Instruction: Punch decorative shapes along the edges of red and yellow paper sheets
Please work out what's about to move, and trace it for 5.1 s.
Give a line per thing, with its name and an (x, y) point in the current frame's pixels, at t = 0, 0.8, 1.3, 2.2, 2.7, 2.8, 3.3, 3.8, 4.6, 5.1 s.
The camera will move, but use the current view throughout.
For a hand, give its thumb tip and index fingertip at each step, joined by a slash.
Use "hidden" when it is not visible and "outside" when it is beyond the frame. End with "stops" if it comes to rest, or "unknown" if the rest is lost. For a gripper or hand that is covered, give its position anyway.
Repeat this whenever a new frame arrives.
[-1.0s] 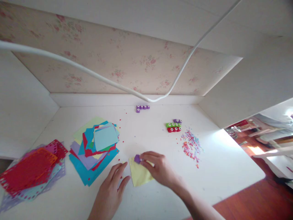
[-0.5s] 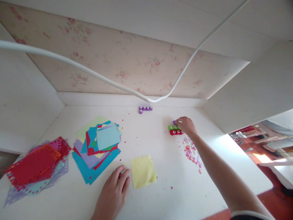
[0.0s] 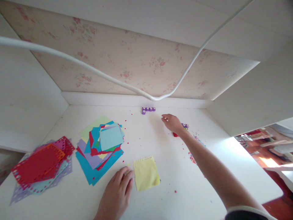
yellow paper sheet: (146, 174) (146, 174) (146, 173) (148, 172) (147, 172) (147, 174) (145, 175) (140, 173) (142, 171) (142, 171)
purple craft punch: (144, 112) (138, 154) (130, 174) (131, 173) (132, 173) (132, 174) (133, 174) (132, 172) (131, 168) (131, 167)
left hand: (131, 180)/(134, 173) (130, 181)/(132, 170) (130, 179)/(132, 170) (131, 178)/(130, 169) (130, 178)/(131, 169) (131, 179)/(131, 169) (131, 179)/(132, 169) (129, 180)/(129, 171) (131, 172)/(131, 167) (132, 169)/(131, 164)
right hand: (163, 118)/(161, 116) (139, 154)/(138, 144) (148, 163)/(148, 151) (156, 166)/(154, 163) (155, 166)/(155, 163) (155, 167)/(154, 164) (152, 171)/(154, 161) (147, 180)/(143, 171) stops

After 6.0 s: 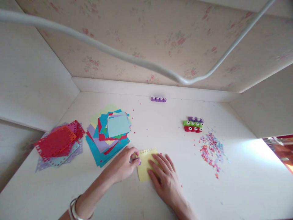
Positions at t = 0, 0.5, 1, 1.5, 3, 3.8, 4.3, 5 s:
yellow paper sheet: (147, 164) (147, 164) (147, 164) (147, 164) (147, 164) (152, 164) (154, 159) (155, 160)
purple craft punch: (137, 161) (128, 169) (147, 167) (188, 116) (187, 119) stops
purple craft punch: (164, 100) (164, 100) (164, 100) (164, 100) (146, 170) (139, 171) (136, 169) (137, 170)
left hand: (138, 159)/(139, 156) (128, 174)/(129, 165) (141, 175)/(141, 162) (139, 174)/(142, 166) (143, 181)/(143, 167) (139, 176)/(140, 168) (136, 174)/(136, 166) (137, 175)/(138, 167)
right hand: (153, 171)/(149, 163) (154, 171)/(150, 163) (150, 171)/(146, 166) (188, 115)/(188, 115) (149, 178)/(146, 162) (160, 157)/(160, 158) (171, 169)/(162, 164) (171, 164)/(163, 165)

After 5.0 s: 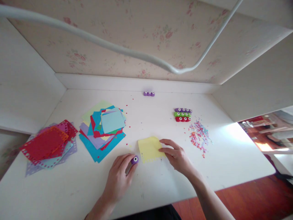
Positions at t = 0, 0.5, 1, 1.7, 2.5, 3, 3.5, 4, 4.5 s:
yellow paper sheet: (151, 149) (150, 148) (151, 149) (152, 156) (147, 155) stops
right hand: (165, 150)/(159, 152) (164, 147)/(162, 147) (158, 142)/(158, 146) (156, 147)/(159, 152) (154, 157)/(152, 145) (151, 163)/(147, 154) stops

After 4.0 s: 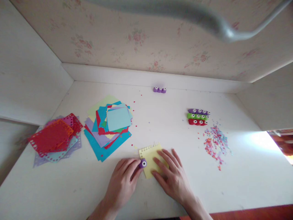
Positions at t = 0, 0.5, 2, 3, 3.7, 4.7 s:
purple craft punch: (143, 164) (142, 163) (128, 166) (216, 106) hidden (211, 110)
purple craft punch: (164, 90) (164, 90) (164, 90) (164, 90) (164, 90) (158, 111)
left hand: (140, 169)/(143, 161) (141, 171)/(140, 159) (127, 170)/(127, 159) (137, 168)/(138, 159) (137, 166)/(139, 160) (133, 164)/(136, 160)
right hand: (157, 171)/(154, 160) (157, 172)/(155, 161) (159, 171)/(156, 161) (213, 106)/(212, 106) (203, 98)/(201, 97) (160, 114)/(158, 105)

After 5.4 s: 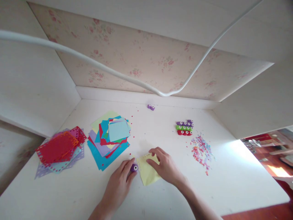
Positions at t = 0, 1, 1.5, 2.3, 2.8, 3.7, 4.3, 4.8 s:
yellow paper sheet: (149, 170) (149, 169) (154, 164) (153, 165) (154, 165) (149, 164) (151, 160) (151, 160)
left hand: (135, 171)/(136, 159) (137, 174)/(137, 166) stops
right hand: (149, 160)/(148, 153) (156, 165)/(158, 165) (159, 161)/(155, 162) (157, 162)/(154, 162) (157, 162)/(155, 163) (155, 164)/(157, 153) (153, 171)/(151, 161) (152, 170)/(151, 161)

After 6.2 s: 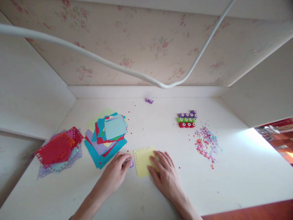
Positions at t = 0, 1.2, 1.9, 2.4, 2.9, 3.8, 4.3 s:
yellow paper sheet: (145, 162) (145, 162) (145, 162) (145, 162) (145, 162) (149, 161) (153, 155)
purple craft punch: (131, 163) (188, 112) stops
purple craft punch: (151, 101) (151, 101) (151, 101) (150, 101) (136, 143) (133, 162) (134, 162)
left hand: (129, 160)/(132, 159) (137, 170)/(138, 162) (137, 167)/(139, 163) (133, 166)/(137, 166) (127, 164)/(128, 158) (132, 166)/(132, 157) (133, 167)/(133, 158)
right hand: (152, 167)/(150, 158) (188, 111)/(188, 111) (184, 105)/(183, 105) (148, 102)/(149, 100) (137, 146)/(136, 134) (156, 162)/(156, 146) (156, 157)/(157, 148)

